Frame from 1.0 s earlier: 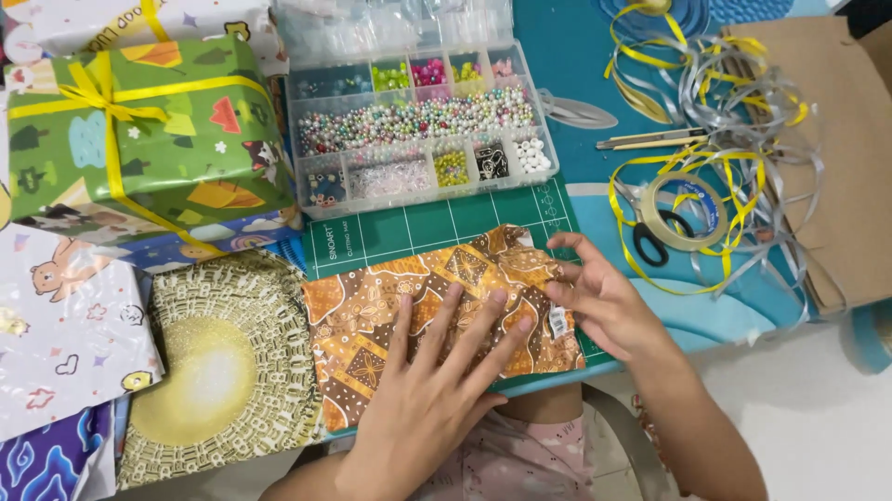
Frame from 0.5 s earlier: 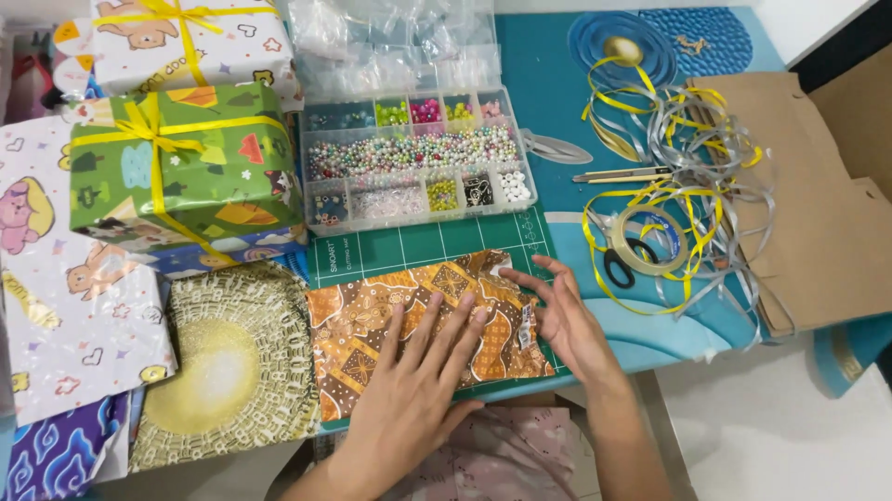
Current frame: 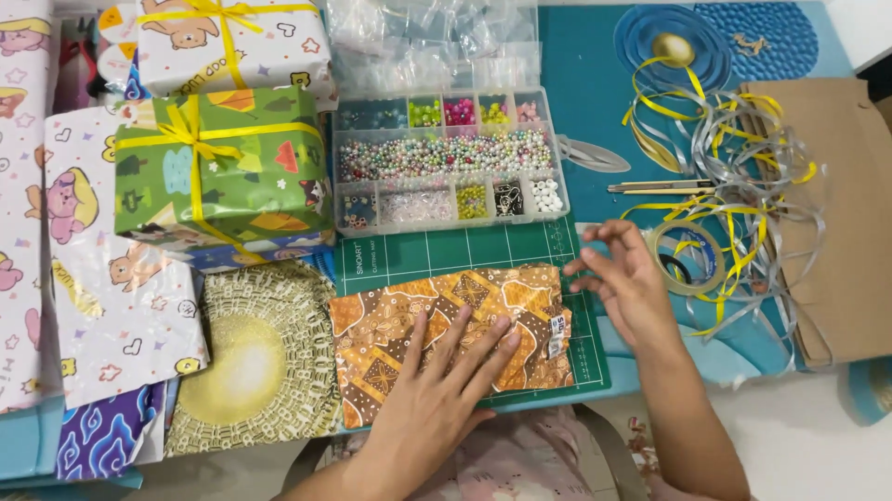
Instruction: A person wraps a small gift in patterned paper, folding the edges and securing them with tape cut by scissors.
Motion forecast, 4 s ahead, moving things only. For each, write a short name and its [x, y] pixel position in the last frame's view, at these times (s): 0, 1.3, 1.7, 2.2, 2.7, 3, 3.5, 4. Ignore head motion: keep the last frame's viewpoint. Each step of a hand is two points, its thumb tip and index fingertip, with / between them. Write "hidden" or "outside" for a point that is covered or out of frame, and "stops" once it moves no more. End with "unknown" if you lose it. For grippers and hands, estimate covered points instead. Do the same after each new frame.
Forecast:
gift in orange-brown batik wrapping paper: [450, 341] [447, 333] [433, 333] [439, 333] [435, 333] stops
left hand: [499, 416]/[520, 337] [499, 402]/[511, 315] [479, 374]/[500, 335] [496, 363]/[496, 355] [497, 369]/[493, 362] [485, 373]/[493, 370] [488, 380]/[492, 366] [491, 374]/[491, 372]
right hand: [587, 253]/[600, 239] [578, 277]/[576, 248] [516, 322]/[536, 294] [527, 323]/[533, 294] [510, 380]/[508, 371] [527, 370]/[528, 365] [554, 371]/[558, 341] [488, 268]/[488, 259]

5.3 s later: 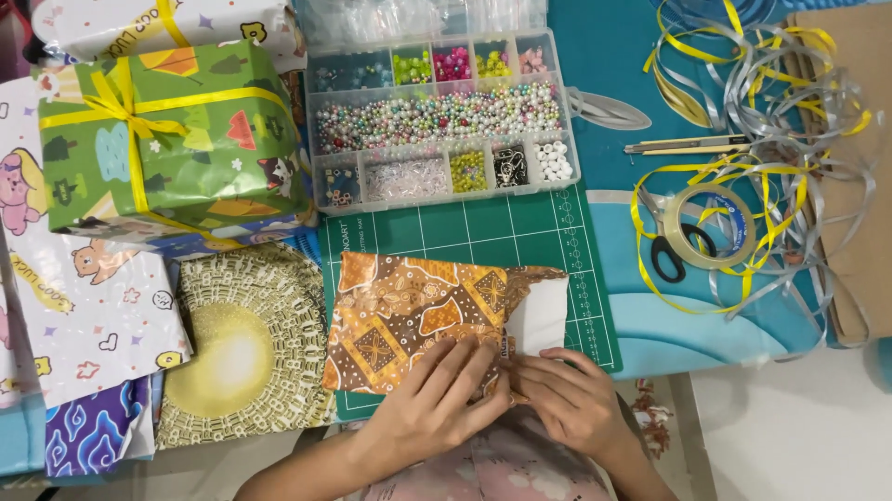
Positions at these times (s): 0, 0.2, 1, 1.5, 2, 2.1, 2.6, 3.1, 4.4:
gift in orange-brown batik wrapping paper: [443, 328] [438, 321] [441, 311] [438, 300] stops
left hand: [499, 390]/[499, 378] [497, 388]/[493, 380] [512, 364]/[494, 374] [488, 377]/[482, 380] [480, 357]/[490, 330] [482, 357]/[491, 327] [496, 351]/[492, 325] [481, 357]/[491, 323] [480, 348]/[492, 327]
right hand: [528, 391]/[513, 379] [507, 392]/[521, 371] [524, 316]/[520, 316] [517, 347]/[519, 353] [513, 329]/[513, 324] [513, 327]/[511, 324] [507, 315]/[524, 315] [511, 368]/[528, 303] [485, 390]/[485, 352]

